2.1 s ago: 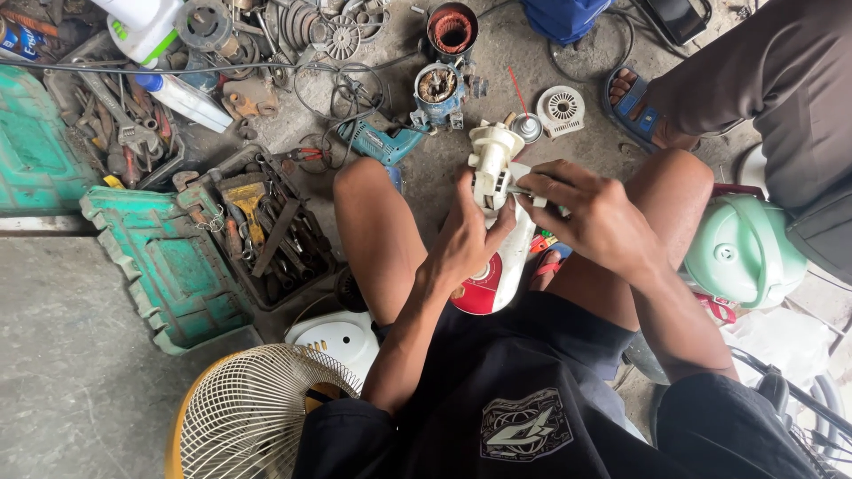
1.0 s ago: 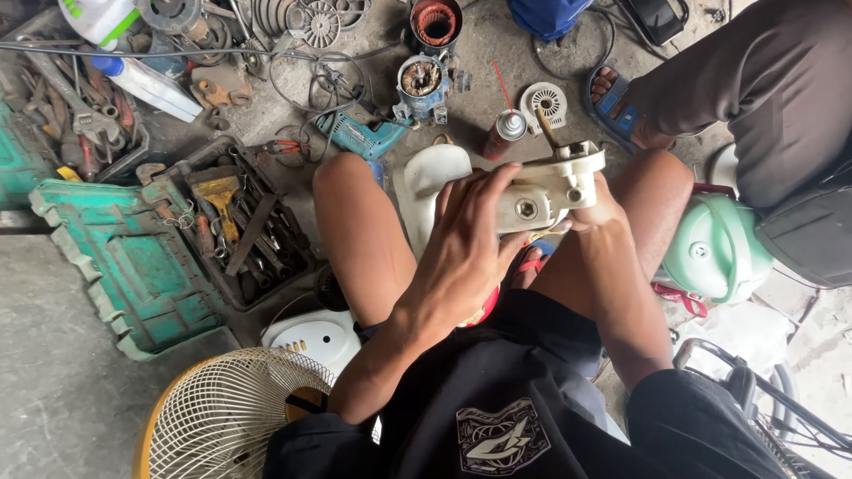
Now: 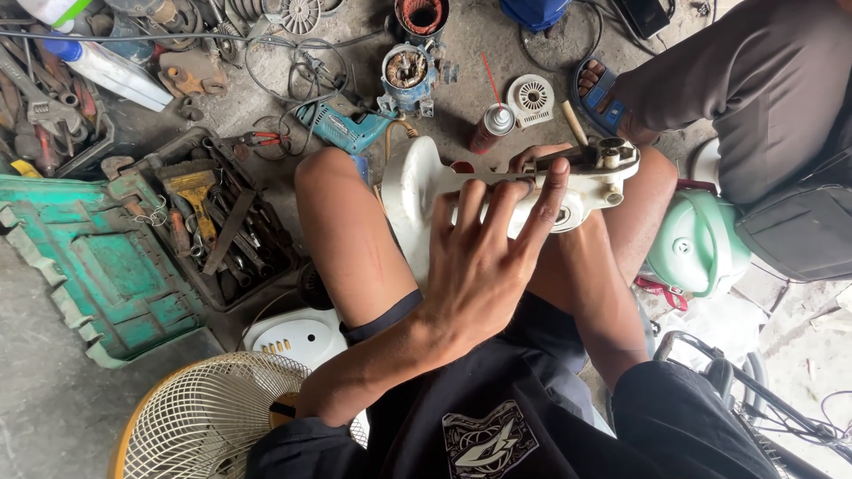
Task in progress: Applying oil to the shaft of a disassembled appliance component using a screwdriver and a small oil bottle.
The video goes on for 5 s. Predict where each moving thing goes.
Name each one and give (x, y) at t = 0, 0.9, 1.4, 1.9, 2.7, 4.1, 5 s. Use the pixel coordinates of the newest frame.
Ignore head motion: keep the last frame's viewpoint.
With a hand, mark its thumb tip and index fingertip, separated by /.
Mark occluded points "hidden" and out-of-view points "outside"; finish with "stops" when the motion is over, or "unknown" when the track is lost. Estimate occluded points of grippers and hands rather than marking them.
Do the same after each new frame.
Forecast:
white fan base with red control panel: (473, 206) (471, 205) (459, 209) (456, 208) (462, 190) (454, 210) (485, 245)
left hand: (519, 229)/(564, 164) (517, 226)/(558, 153) (525, 236)/(533, 154) (513, 236)/(529, 151) (498, 266)/(341, 161) (455, 228)/(411, 178) (470, 188)/(488, 169)
right hand: (537, 180)/(510, 179) (586, 207)/(544, 108) (577, 170)/(562, 122) (580, 172)/(566, 125) (602, 151)/(598, 108) (616, 157)/(575, 98) (536, 197)/(545, 129)

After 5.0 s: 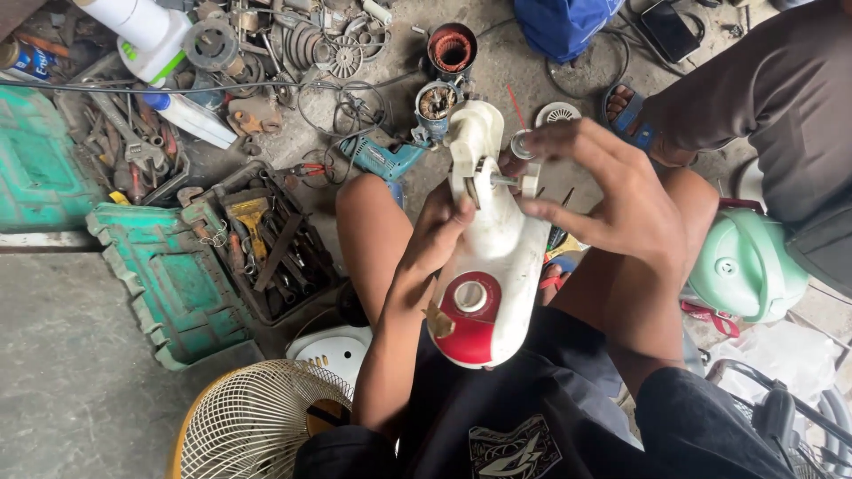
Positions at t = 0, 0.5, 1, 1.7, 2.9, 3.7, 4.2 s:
white fan base with red control panel: (487, 253) (475, 257) (479, 267) (482, 266) (474, 245) (465, 231) (469, 229)
bolt with white plastic knob: (527, 181) (507, 196) (513, 205) (537, 209) (517, 187) (499, 188) (494, 181)
left hand: (468, 200)/(489, 186) (461, 191)/(477, 159) (459, 235)/(451, 177) (511, 229)/(463, 129) (507, 208)/(469, 135) (493, 206)/(465, 161) (504, 198)/(478, 172)
right hand: (524, 205)/(526, 145) (518, 215)/(515, 171) (514, 228)/(523, 191) (530, 229)/(524, 181) (527, 167)/(531, 234) (501, 174)/(498, 222) (496, 194)/(498, 172)

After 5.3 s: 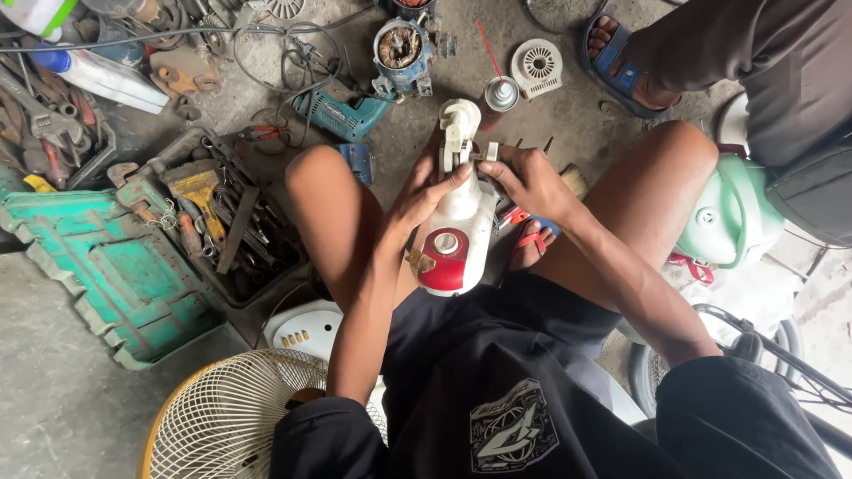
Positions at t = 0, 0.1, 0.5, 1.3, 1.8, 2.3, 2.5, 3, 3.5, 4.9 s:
left hand: (475, 169)/(451, 123) (483, 170)/(457, 123) (473, 162)/(450, 125) (478, 165)/(455, 127) (479, 158)/(451, 123) (488, 169)/(456, 121) (484, 158)/(460, 118) (479, 163)/(477, 135) (484, 163)/(472, 137) (516, 190)/(491, 117)
right hand: (482, 165)/(495, 179) (491, 143)/(489, 192) (495, 168)/(494, 139) (493, 157)/(490, 142) (494, 165)/(493, 138) (516, 131)/(521, 166) (497, 165)/(496, 137) (510, 138)/(506, 114) (496, 172)/(499, 146) (525, 185)/(516, 145)

